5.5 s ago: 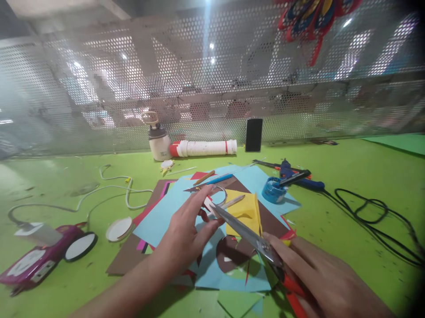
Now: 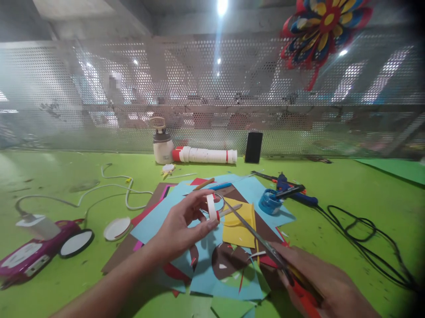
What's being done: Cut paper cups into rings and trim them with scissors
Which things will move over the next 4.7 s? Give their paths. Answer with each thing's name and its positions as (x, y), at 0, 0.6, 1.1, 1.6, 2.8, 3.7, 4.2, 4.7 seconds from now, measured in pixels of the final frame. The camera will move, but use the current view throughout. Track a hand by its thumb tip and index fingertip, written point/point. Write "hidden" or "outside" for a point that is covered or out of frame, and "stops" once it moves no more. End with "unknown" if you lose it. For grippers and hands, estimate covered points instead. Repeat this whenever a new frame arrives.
white and red paper cup base: (212, 208) (212, 209) (211, 209) (209, 205) (205, 206) (210, 210) (215, 215) (220, 217)
large red-handled scissors: (276, 262) (271, 263) (271, 260) (274, 260) (266, 242) (289, 269) stops
left hand: (218, 220)/(217, 195) (217, 222)/(218, 198) (215, 221)/(217, 194) (215, 217)/(213, 192) (216, 218)/(205, 197) (222, 223)/(206, 203) (227, 230)/(214, 206) (230, 232)/(221, 204)

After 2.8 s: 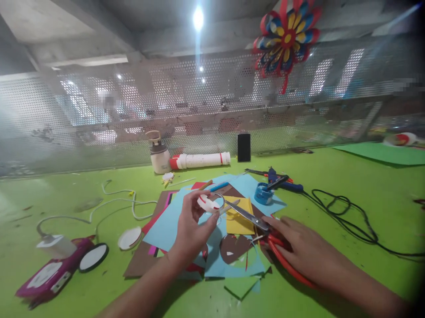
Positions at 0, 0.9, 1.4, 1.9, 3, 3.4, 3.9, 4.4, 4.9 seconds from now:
white and red paper cup base: (209, 203) (213, 206) (218, 210) (222, 211) (213, 204) (210, 200) (204, 204) (211, 209) (211, 212)
large red-handled scissors: (263, 227) (279, 239) (279, 239) (279, 239) (270, 231) (290, 231) (276, 239) (275, 241) (274, 244)
left hand: (219, 211)/(207, 196) (224, 214)/(209, 200) (229, 220)/(216, 202) (232, 221)/(221, 200) (222, 216)/(209, 190) (220, 212)/(206, 187) (207, 208)/(212, 191) (212, 211)/(220, 197) (213, 216)/(221, 202)
right hand: (274, 239)/(262, 220) (223, 205)/(219, 215) (219, 205)/(214, 206) (224, 204)/(219, 207) (281, 241)/(270, 216) (282, 241)/(269, 219) (276, 258)/(260, 249) unknown

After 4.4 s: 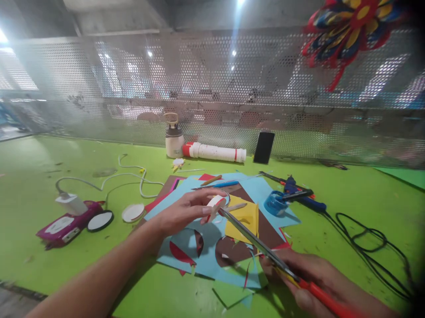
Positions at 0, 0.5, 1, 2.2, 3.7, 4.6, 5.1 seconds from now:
white and red paper cup base: (214, 208) (215, 210) (215, 210) (216, 212) (214, 195) (215, 197) (216, 199)
large red-handled scissors: (283, 266) (282, 269) (281, 273) (283, 277) (272, 265) (266, 257) (268, 259)
left hand: (216, 210)/(227, 197) (216, 215)/(228, 203) (217, 217)/(227, 207) (218, 219)/(226, 208) (221, 204)/(220, 183) (221, 206)/(221, 187) (222, 209)/(224, 192)

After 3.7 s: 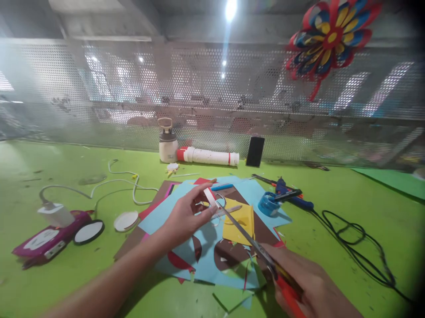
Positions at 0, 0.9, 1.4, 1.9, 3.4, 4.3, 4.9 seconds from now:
large red-handled scissors: (270, 263) (263, 258) (265, 260) (264, 261) (266, 263) (280, 251) (270, 239)
left hand: (219, 207)/(217, 186) (219, 209)/(218, 190) (220, 212)/(221, 196) (220, 212)/(222, 194) (223, 213)/(224, 200) (219, 206)/(215, 192) (219, 206)/(211, 192)
right hand: (270, 279)/(250, 251) (270, 281)/(253, 249) (275, 279)/(256, 249) (271, 277)/(255, 248) (269, 279)/(248, 253) (276, 258)/(263, 237) (280, 248)/(268, 232)

